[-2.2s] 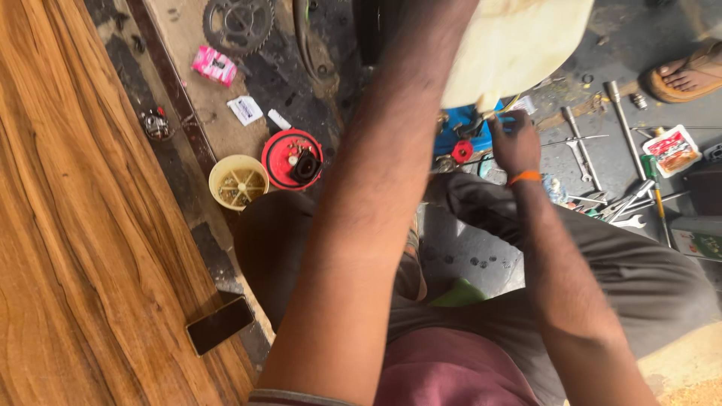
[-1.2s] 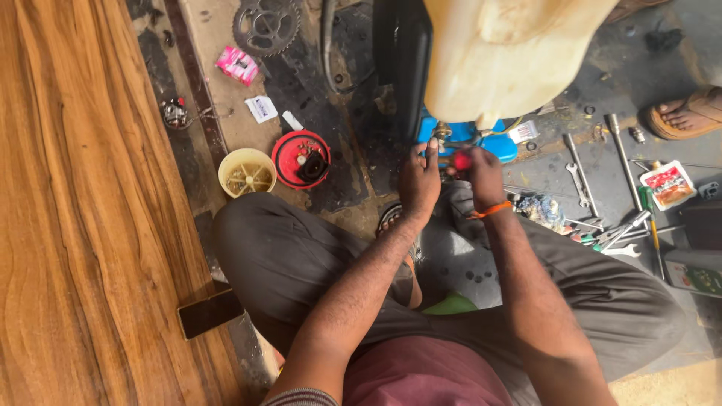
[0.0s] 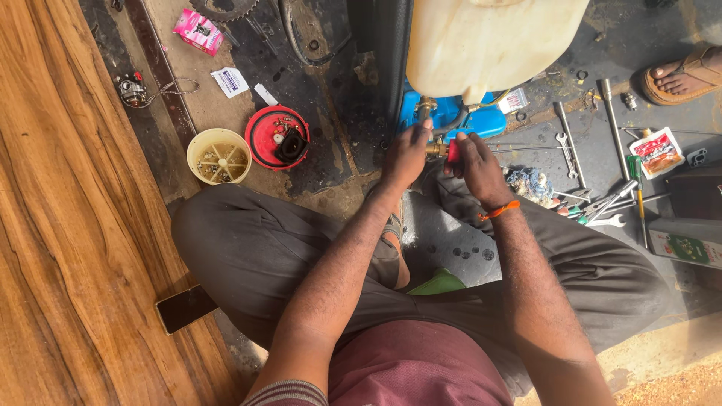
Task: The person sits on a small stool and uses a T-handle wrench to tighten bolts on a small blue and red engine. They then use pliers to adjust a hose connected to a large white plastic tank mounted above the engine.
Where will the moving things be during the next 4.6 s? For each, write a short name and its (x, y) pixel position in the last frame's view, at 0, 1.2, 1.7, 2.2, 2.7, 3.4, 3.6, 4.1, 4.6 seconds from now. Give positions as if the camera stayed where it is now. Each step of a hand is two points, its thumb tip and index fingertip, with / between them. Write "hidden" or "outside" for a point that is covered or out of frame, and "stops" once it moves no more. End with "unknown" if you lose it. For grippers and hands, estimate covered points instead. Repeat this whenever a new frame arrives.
red plastic knob: (453, 151) (455, 150) (455, 152) (454, 155) (454, 157) (447, 165) (441, 167) (440, 157) (404, 135)
brass valve with black hose: (437, 149) (436, 151) (437, 155) (439, 148) (436, 151) (433, 156) (429, 157) (433, 147) (406, 121)
left hand: (430, 123)/(433, 134) (272, 167)/(315, 170) (301, 200)/(319, 203) (443, 126)/(432, 145) (439, 146)/(437, 126) (457, 181)/(442, 156) (454, 174)/(439, 153) (454, 163)/(440, 151) (426, 149)/(412, 135)
right hand: (461, 135)/(451, 148) (460, 133)/(448, 153) (466, 139)/(450, 151) (449, 152)/(445, 155) (632, 181)/(636, 189) (573, 177)/(577, 178) (541, 194)/(545, 181) (658, 210)/(668, 192) (570, 286)/(572, 287)

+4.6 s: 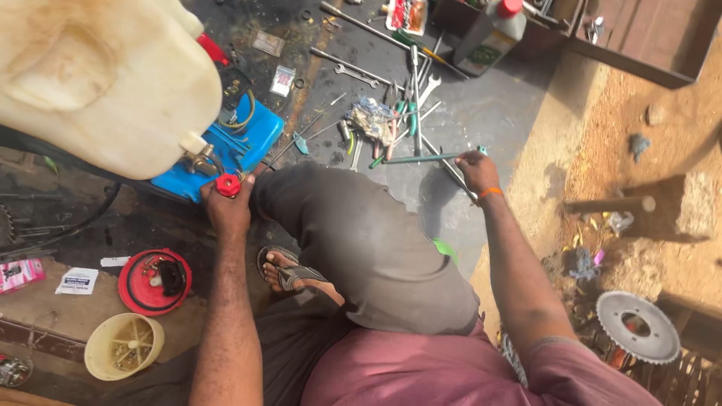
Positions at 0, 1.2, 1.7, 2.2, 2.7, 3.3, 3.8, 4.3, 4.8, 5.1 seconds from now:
red plastic knob: (228, 185) (239, 175) (258, 172) (267, 167) (274, 162) (279, 158) (276, 159) (267, 156) stops
T-handle socket wrench: (442, 157) hidden (338, 86) (286, 90) (258, 98) (237, 92) (234, 104) (278, 92) (233, 88) (234, 116)
left hand: (254, 177)/(235, 178) (246, 166)/(227, 170) (265, 159)/(251, 168) (273, 155)/(258, 163) (281, 155)/(267, 159) (286, 153)/(264, 149) (286, 154)/(267, 150) (275, 151)/(259, 148) stops
right hand: (453, 153)/(458, 151) (499, 62)/(496, 66) (388, 1)/(394, 27) (298, 3)/(306, 48) (249, 19)/(250, 30) outside/(223, 23) (202, 11)/(202, 12) (251, 43)/(213, 33) outside/(200, 10) (229, 28)/(189, 31)

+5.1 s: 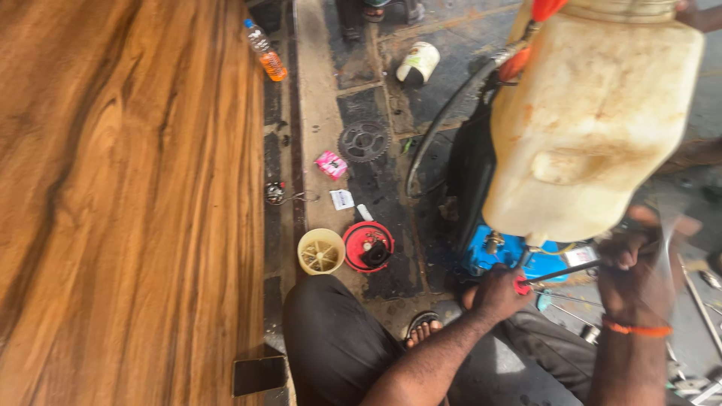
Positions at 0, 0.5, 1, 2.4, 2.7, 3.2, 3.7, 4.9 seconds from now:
T-handle socket wrench: (589, 266) (579, 263) (589, 260) (590, 252) (607, 270) (611, 353) (514, 403) (528, 386)
left hand: (530, 290)/(521, 277) (529, 290)/(520, 279) (530, 290)/(522, 276) (533, 294)/(522, 285) (531, 295)/(519, 285) (528, 295)/(515, 284) (527, 301)/(513, 281) (518, 309)/(511, 274)
right hand: (672, 239)/(637, 214) (660, 220)/(618, 207) (663, 210)/(632, 203) (596, 232)/(632, 224) (719, 247)/(667, 267) (696, 334)/(675, 359) (446, 373)/(456, 375) (518, 304)/(519, 289)

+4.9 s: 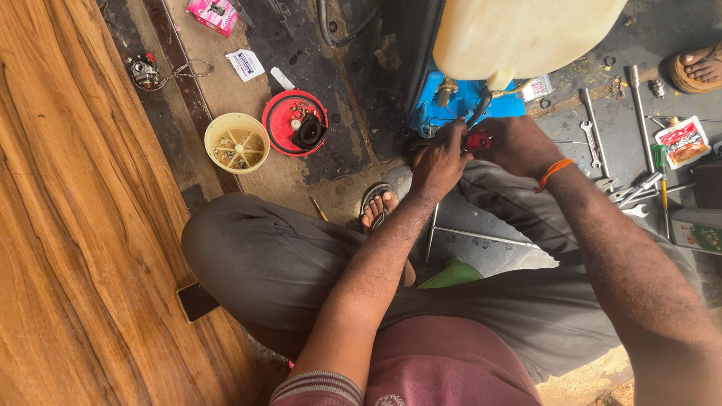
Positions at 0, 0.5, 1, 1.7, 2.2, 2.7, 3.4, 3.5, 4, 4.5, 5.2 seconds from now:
red plastic knob: (478, 141) (479, 138) (478, 144) (477, 131) (478, 137) (503, 134) (538, 130) (526, 141) (480, 183) (446, 214) (448, 212)
brass valve with black hose: hidden hidden hidden hidden hidden hidden (454, 130) (467, 140) (453, 134) (453, 134) (441, 139)
left hand: (470, 156)/(463, 120) (469, 154)/(467, 114) (469, 153)/(469, 113) (463, 118)/(467, 136) (465, 120)/(458, 132) (462, 116)/(454, 132) (456, 107)/(448, 125) (460, 109)/(451, 124) (458, 109)/(449, 128) (460, 112)/(449, 116) (448, 112)/(434, 130)
right hand: (472, 153)/(472, 136) (469, 154)/(472, 137) (471, 153)/(477, 133) (463, 137)/(471, 126) (464, 132)/(474, 132) (471, 126)/(479, 132) (516, 123)/(519, 131) (535, 123)/(531, 137) (433, 211)/(444, 206) (448, 216)/(455, 196) (610, 184)/(624, 196)

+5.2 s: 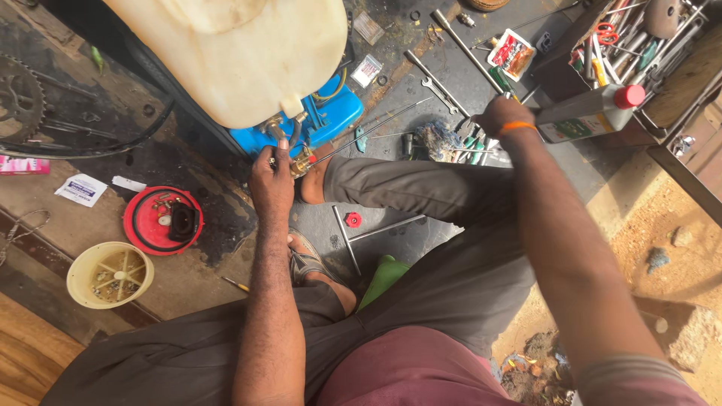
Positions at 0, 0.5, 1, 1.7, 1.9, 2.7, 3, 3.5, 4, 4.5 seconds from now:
brass valve with black hose: (297, 166) (308, 159) (316, 148) (329, 142) (328, 141) (337, 153) (340, 153) (330, 147) (340, 145) (326, 142)
pink-handled pliers: (464, 133) (460, 116) (517, 64) (374, 212) (372, 202) (374, 172) (372, 182) (346, 205) (320, 230) (317, 226)
left hand: (285, 141)/(287, 160) (286, 138)/(287, 149) (292, 135)/(298, 144) (299, 135)/(294, 141) (300, 135)/(298, 140) (308, 139)/(304, 142) (315, 141)/(305, 144) (310, 146)/(302, 147) (313, 146)/(313, 138) (287, 140)/(262, 104)
right hand: (471, 121)/(490, 123) (442, 112)/(456, 119) (535, 55)/(541, 55) (385, 204)/(377, 208) (370, 191)/(374, 204) (375, 165)/(387, 179) (371, 180)/(380, 191) (351, 219)/(345, 218) (325, 242)/(324, 225) (311, 165)/(313, 145)

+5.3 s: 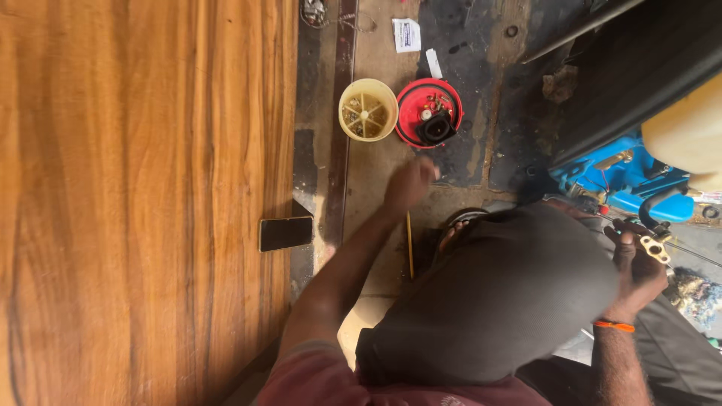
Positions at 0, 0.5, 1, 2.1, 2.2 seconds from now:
brass valve with black hose: (653, 245) (663, 276) (624, 263) (609, 253) (609, 253)
left hand: (436, 170)/(433, 171) (443, 104)/(446, 102) (444, 102)/(445, 101) (445, 97)/(438, 94) (432, 87)/(433, 92)
right hand: (623, 233)/(624, 226) (626, 245)/(633, 240) (613, 249)/(629, 244) (674, 364)/(689, 368) (673, 362)/(686, 365)

